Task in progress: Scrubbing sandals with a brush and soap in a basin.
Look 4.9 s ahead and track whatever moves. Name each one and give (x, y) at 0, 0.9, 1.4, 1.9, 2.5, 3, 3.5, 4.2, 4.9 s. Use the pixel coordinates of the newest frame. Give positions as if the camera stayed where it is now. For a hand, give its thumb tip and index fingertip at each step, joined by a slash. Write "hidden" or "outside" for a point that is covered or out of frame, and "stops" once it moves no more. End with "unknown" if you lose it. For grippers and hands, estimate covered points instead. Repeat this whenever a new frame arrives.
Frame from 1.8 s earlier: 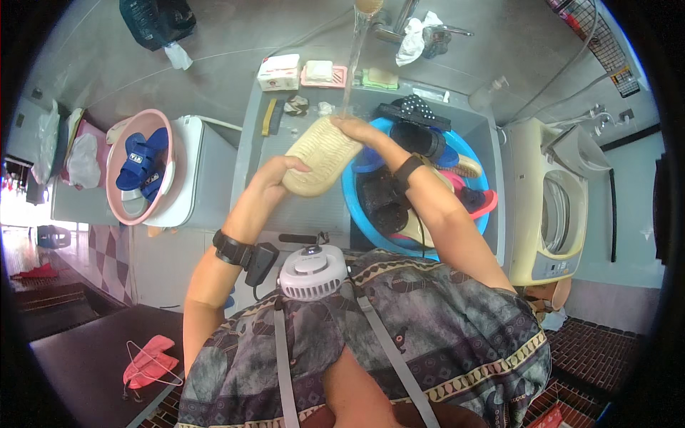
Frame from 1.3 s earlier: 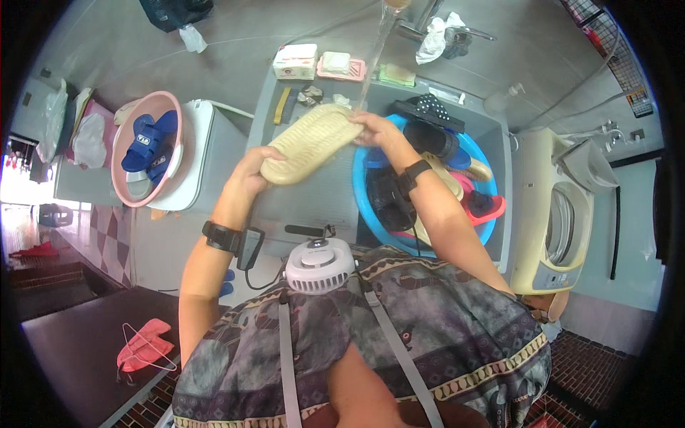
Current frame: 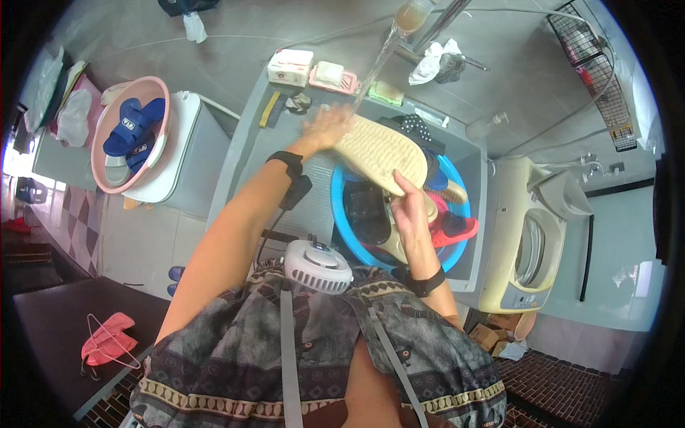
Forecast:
cream slide sandal: (379, 153) (327, 145) (296, 147) (314, 147) (351, 136) (326, 151) (337, 145) (358, 149) (289, 146)
left hand: (353, 122)/(346, 107) (280, 125)/(287, 130) (263, 162)/(271, 144) (269, 180)/(296, 158) (352, 137)/(353, 122) (337, 136)/(336, 134) (338, 153)/(340, 134) (314, 125)/(308, 126) (252, 154)/(255, 146)
right hand: (395, 174)/(400, 161) (378, 150)/(369, 143) (344, 127)/(331, 128) (351, 121)/(337, 121) (380, 124)/(392, 123) (360, 155)/(363, 143) (374, 147)/(375, 139) (404, 158)/(400, 152) (331, 139)/(329, 131)

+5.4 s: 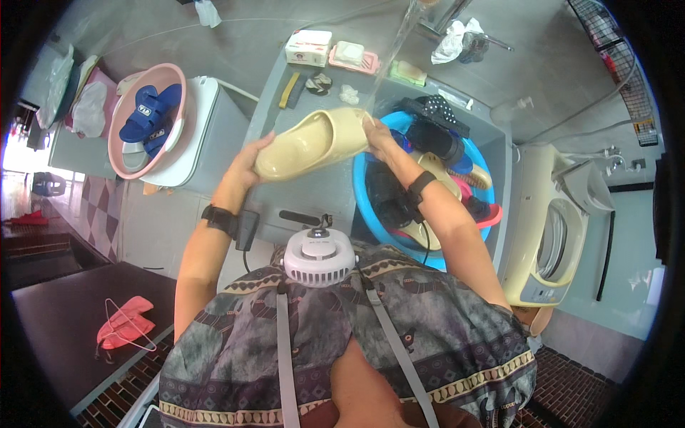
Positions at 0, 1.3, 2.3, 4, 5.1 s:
cream slide sandal: (314, 143) (348, 132) (322, 150) (276, 131) (300, 158)
white scrub brush: (424, 197) (424, 197) (423, 188) (427, 206) (333, 138)
left hand: (279, 140)/(287, 141) (330, 141)/(317, 129) (290, 176)/(285, 157) (239, 171)/(252, 161) (267, 170)/(280, 171)
right hand: (358, 123)/(360, 118) (483, 65)/(489, 39) (421, 202)/(428, 171) (422, 211)/(435, 196) (330, 158)/(334, 137)

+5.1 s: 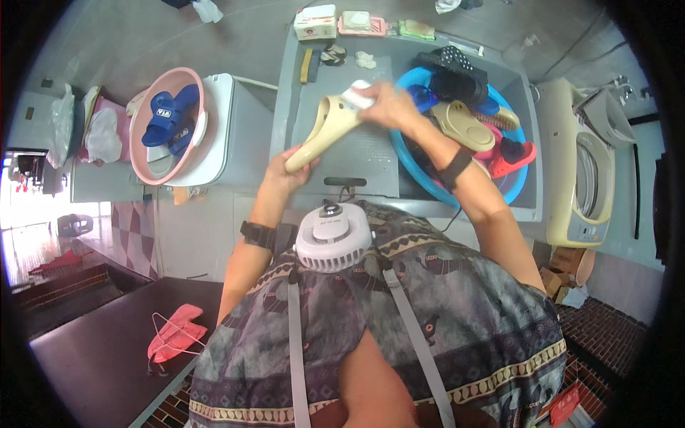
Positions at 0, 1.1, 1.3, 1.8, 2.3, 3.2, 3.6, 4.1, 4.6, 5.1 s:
cream slide sandal: (327, 127) (324, 127) (317, 136) (315, 135) (326, 123) (328, 124) (322, 124) (323, 120) (312, 127) (319, 119)
white scrub brush: (358, 95) (346, 97) (328, 121) (330, 106) (356, 81) (378, 88) (361, 96) (365, 83) (335, 111) (322, 121)
left hand: (297, 145)/(310, 144) (293, 145)/(308, 144) (293, 147)/(305, 144) (291, 143)/(304, 142) (288, 148)/(302, 145) (286, 149)/(298, 145) (283, 150)/(295, 146) (284, 157)/(297, 155) stops
right hand: (358, 118)/(357, 99) (353, 118)/(344, 99) (343, 126)/(334, 106) (343, 127)/(328, 109) (357, 106)/(350, 89) (378, 105)/(375, 84) (361, 119)/(356, 95) (361, 107)/(361, 88) (344, 123)/(343, 105) (328, 141)/(319, 119)

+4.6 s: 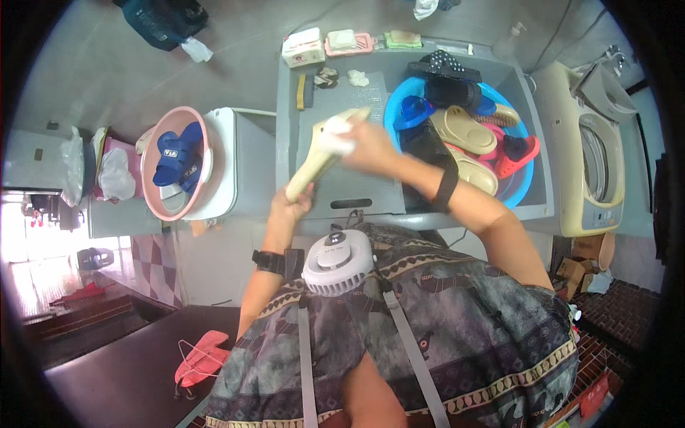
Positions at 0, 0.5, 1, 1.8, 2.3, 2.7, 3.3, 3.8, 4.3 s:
cream slide sandal: (319, 151) (324, 142) (328, 136) (330, 131) (325, 137) (325, 143) (328, 126) (333, 133) (327, 167)
white scrub brush: (336, 136) (324, 147) (309, 159) (301, 164) (308, 155) (427, 118) (475, 169) (471, 159) (437, 136)
left hand: (293, 182)/(306, 179) (292, 184)/(306, 180) (293, 180)/(306, 176) (298, 171)/(309, 165) (291, 183)/(304, 180) (285, 179)/(296, 177) (273, 164)/(289, 163) (271, 171)/(281, 147) (287, 179)/(288, 162)
right hand: (348, 145)/(345, 127) (334, 165)/(323, 144) (323, 176)/(308, 156) (312, 180)/(308, 162) (319, 161)/(315, 141) (432, 133)/(426, 110) (474, 182)/(477, 162) (470, 174)/(473, 153) (439, 153)/(437, 128)

